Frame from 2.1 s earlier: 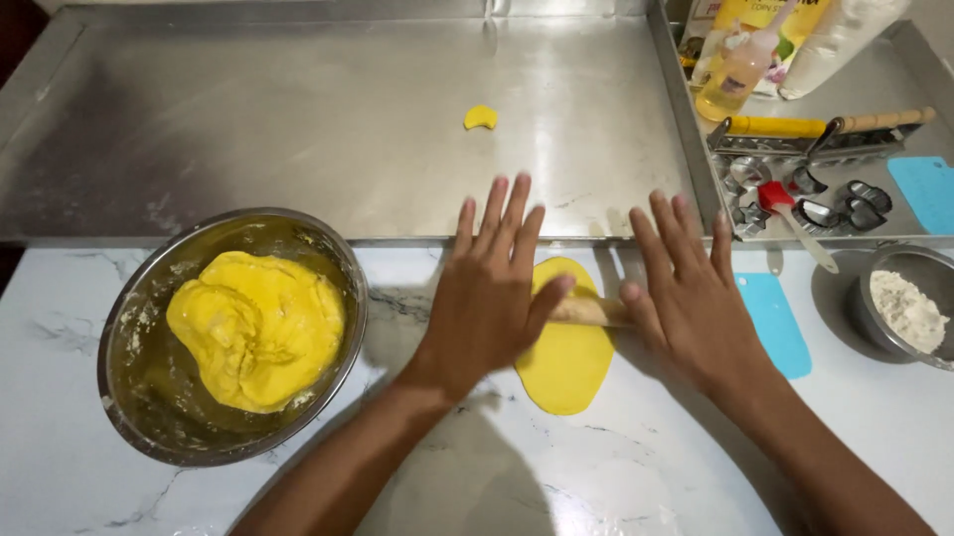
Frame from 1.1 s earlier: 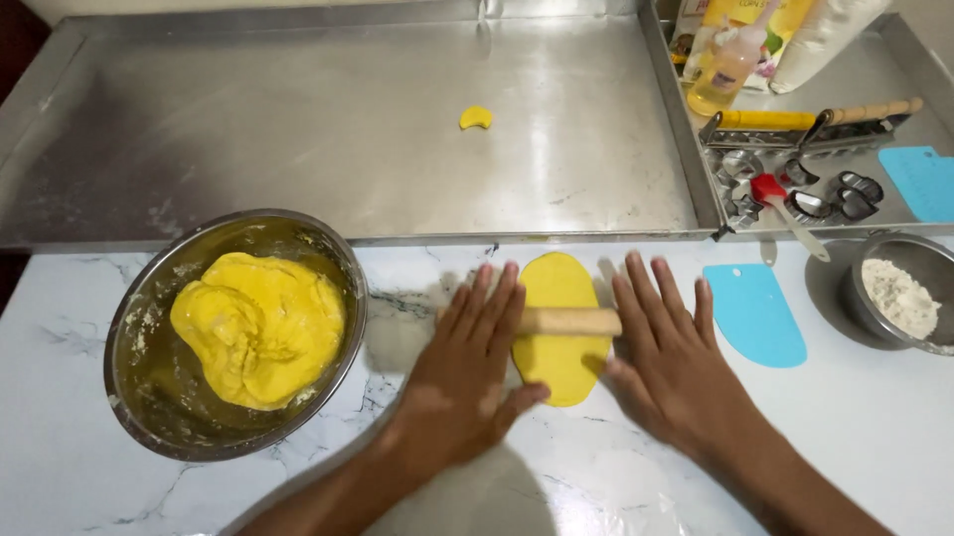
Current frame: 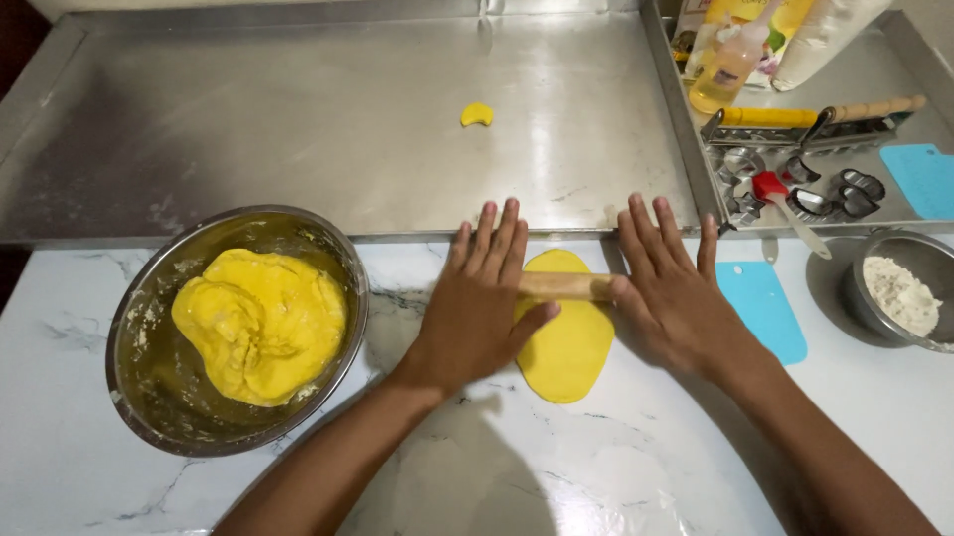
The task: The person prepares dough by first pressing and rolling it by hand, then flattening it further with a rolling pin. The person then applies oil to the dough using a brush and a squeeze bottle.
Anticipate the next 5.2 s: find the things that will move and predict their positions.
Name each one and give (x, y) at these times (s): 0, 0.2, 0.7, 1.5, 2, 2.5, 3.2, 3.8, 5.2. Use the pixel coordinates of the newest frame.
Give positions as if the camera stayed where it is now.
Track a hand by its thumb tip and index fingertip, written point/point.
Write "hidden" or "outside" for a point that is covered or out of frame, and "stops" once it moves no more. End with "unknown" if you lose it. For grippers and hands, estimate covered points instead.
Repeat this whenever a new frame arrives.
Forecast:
wooden rolling pin: (572, 286) (565, 315) (558, 365) (566, 361) (578, 299) (566, 264) (567, 324) (567, 298) (566, 303)
left hand: (560, 305)/(518, 222) (555, 383)/(520, 284) (548, 457)/(517, 358) (553, 326)/(511, 233) (565, 221)/(531, 156) (550, 237)/(511, 161) (547, 409)/(513, 303) (550, 343)/(507, 248) (542, 352)/(506, 267)
right hand: (616, 280)/(628, 211) (617, 358)/(626, 277) (629, 468)/(643, 363) (623, 335)/(642, 262) (634, 222)/(657, 155) (605, 238)/(630, 172) (615, 389)/(627, 303) (603, 324)/(622, 246) (606, 343)/(623, 264)

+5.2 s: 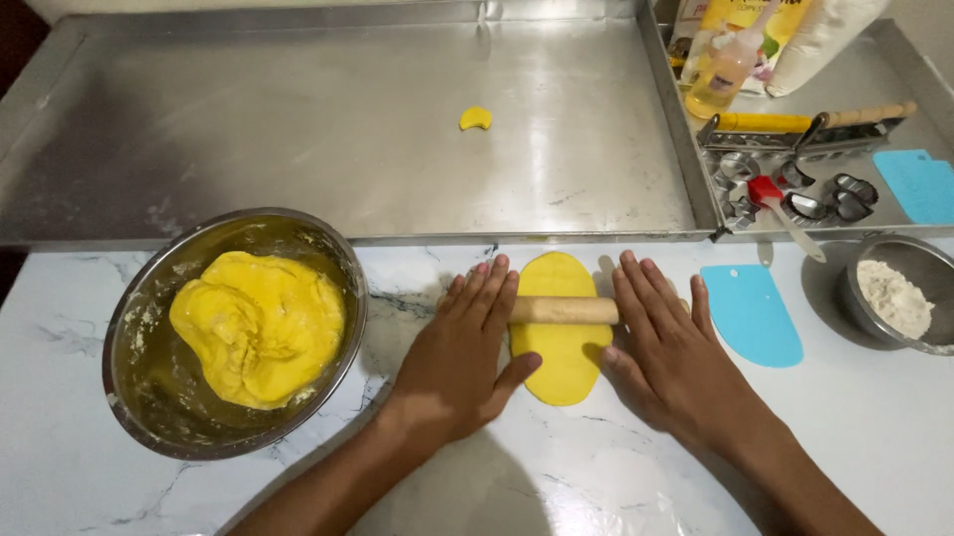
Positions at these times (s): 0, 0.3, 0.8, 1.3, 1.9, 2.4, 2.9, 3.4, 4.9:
wooden rolling pin: (565, 310) (565, 326) (568, 356) (560, 305) (572, 378) (569, 310) (572, 280) (568, 261) (579, 236)
left hand: (540, 358)/(505, 273) (539, 402)/(507, 306) (548, 329)/(498, 234) (544, 207)/(488, 138) (563, 395)/(522, 290) (564, 238)/(512, 158) (593, 234)/(548, 160) (569, 199)/(537, 150) (488, 240)/(490, 205)
right hand: (605, 350)/(622, 271) (610, 389)/(627, 302) (629, 361)/(651, 275) (602, 243)/(635, 174) (611, 408)/(643, 324) (610, 269)/(631, 204) (619, 228)/(639, 168) (602, 212)/(623, 155) (640, 245)/(625, 220)

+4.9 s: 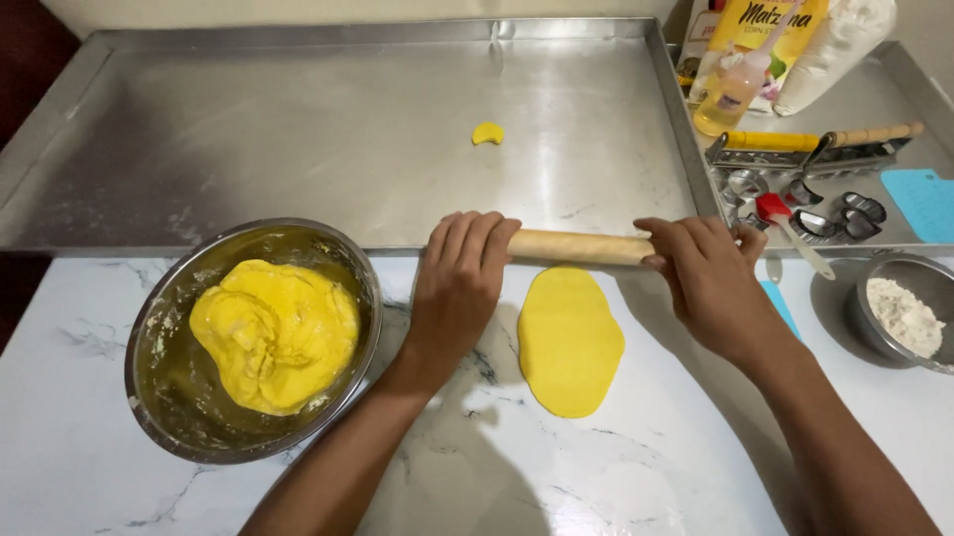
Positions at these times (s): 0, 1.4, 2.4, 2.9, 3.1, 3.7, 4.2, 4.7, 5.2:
wooden rolling pin: (593, 249) (719, 300) (714, 267) stops
red silicone pastry brush: (790, 232) (790, 232) (790, 232) (790, 232) (790, 232) (790, 232) (790, 232) (790, 232) (846, 182)
left hand: (505, 251)/(508, 217) (531, 285)/(525, 245) (532, 288)/(526, 251) (563, 358)/(569, 317) (558, 354)/(561, 309) (548, 306)/(549, 295) (556, 337)/(563, 298) (554, 336)/(559, 291) (553, 333)/(555, 294)
right hand: (655, 258)/(640, 233) (788, 331)/(790, 305) (764, 282)/(782, 279) (648, 327)/(648, 286) (648, 320)/(649, 278) (637, 279)/(626, 251) (611, 294)/(606, 270) (790, 272)/(811, 216) (891, 195)/(891, 193)

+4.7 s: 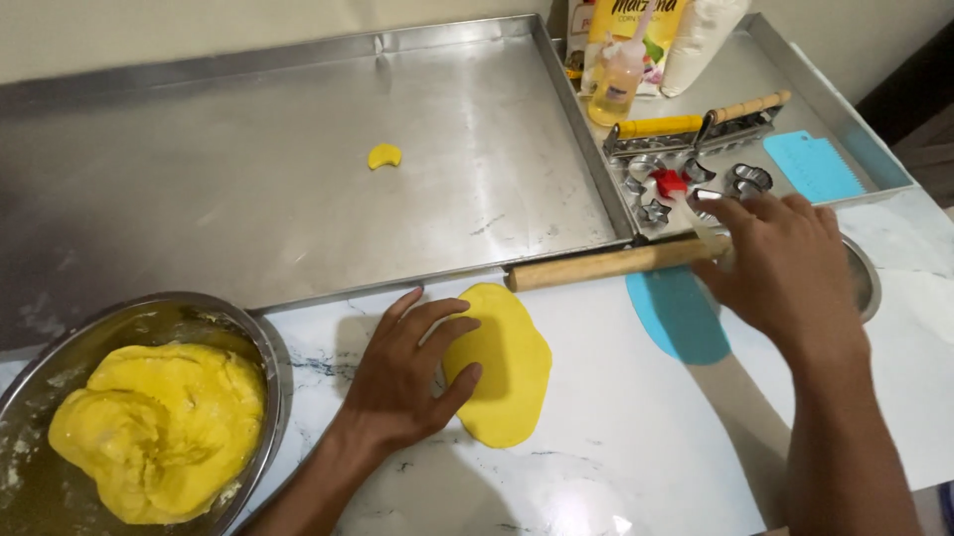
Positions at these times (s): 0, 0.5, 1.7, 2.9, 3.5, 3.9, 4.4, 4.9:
red silicone pastry brush: (689, 210) (723, 170) (530, 306) (543, 294) (522, 319) (527, 298) (556, 369) (542, 342)
left hand: (474, 371)/(471, 324) (472, 369)/(467, 329) (433, 351)/(444, 331) (428, 351)/(443, 330) (428, 350)/(442, 329) stops
right hand: (689, 264)/(698, 208) (761, 179)/(761, 177) (542, 280)/(550, 275) (538, 285)/(539, 281) (524, 311)/(516, 312) (537, 302)/(525, 300) (558, 365)/(559, 379) (550, 359)/(520, 359)

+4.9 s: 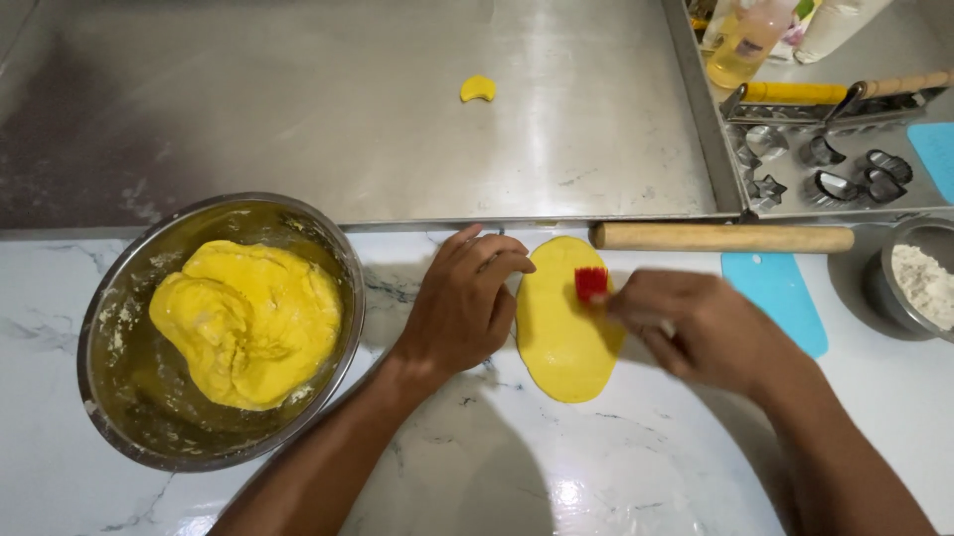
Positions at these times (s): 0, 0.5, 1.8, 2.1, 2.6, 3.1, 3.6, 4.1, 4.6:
red silicone pastry brush: (629, 302) (597, 292) (622, 244) (589, 371) (632, 290) (688, 247) (737, 208) (854, 190) (840, 205)
right hand: (636, 321)/(604, 316) (600, 279)/(600, 289) (647, 268)/(640, 267) (584, 400)/(586, 394) (635, 294)/(627, 285) (712, 228)/(705, 235) (761, 202)/(756, 200) (841, 187)/(868, 195) (823, 218)/(856, 204)

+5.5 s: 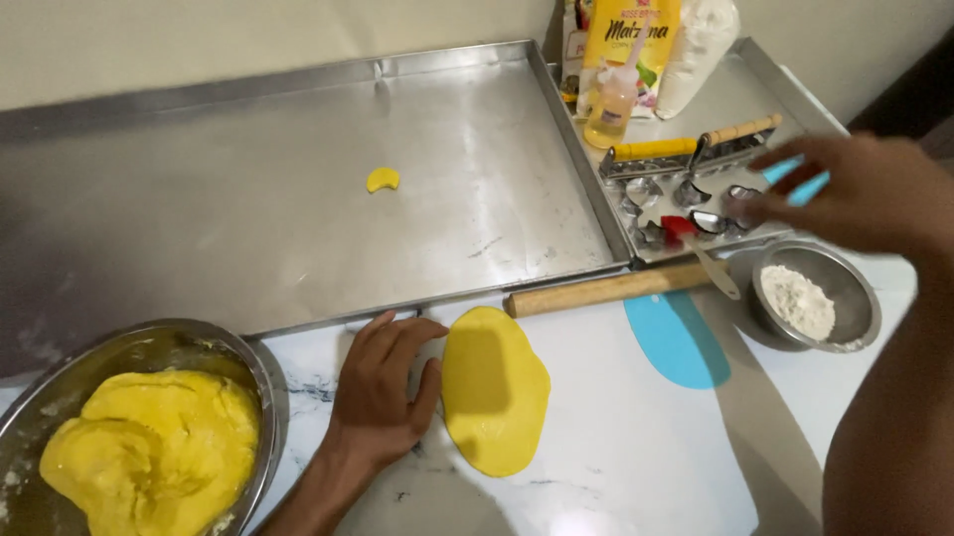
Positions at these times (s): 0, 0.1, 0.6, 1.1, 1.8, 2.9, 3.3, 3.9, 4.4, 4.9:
oil squeeze bottle: (613, 106) (613, 106) (609, 105) (615, 106) (632, 163) (622, 325) stops
right hand: (730, 210)/(771, 173) (710, 146)/(743, 115) (603, 129)/(641, 93) (599, 128)/(632, 101) (609, 204)/(644, 136) (634, 377)/(623, 302) (640, 376)/(625, 301) (642, 369)/(628, 301) stops

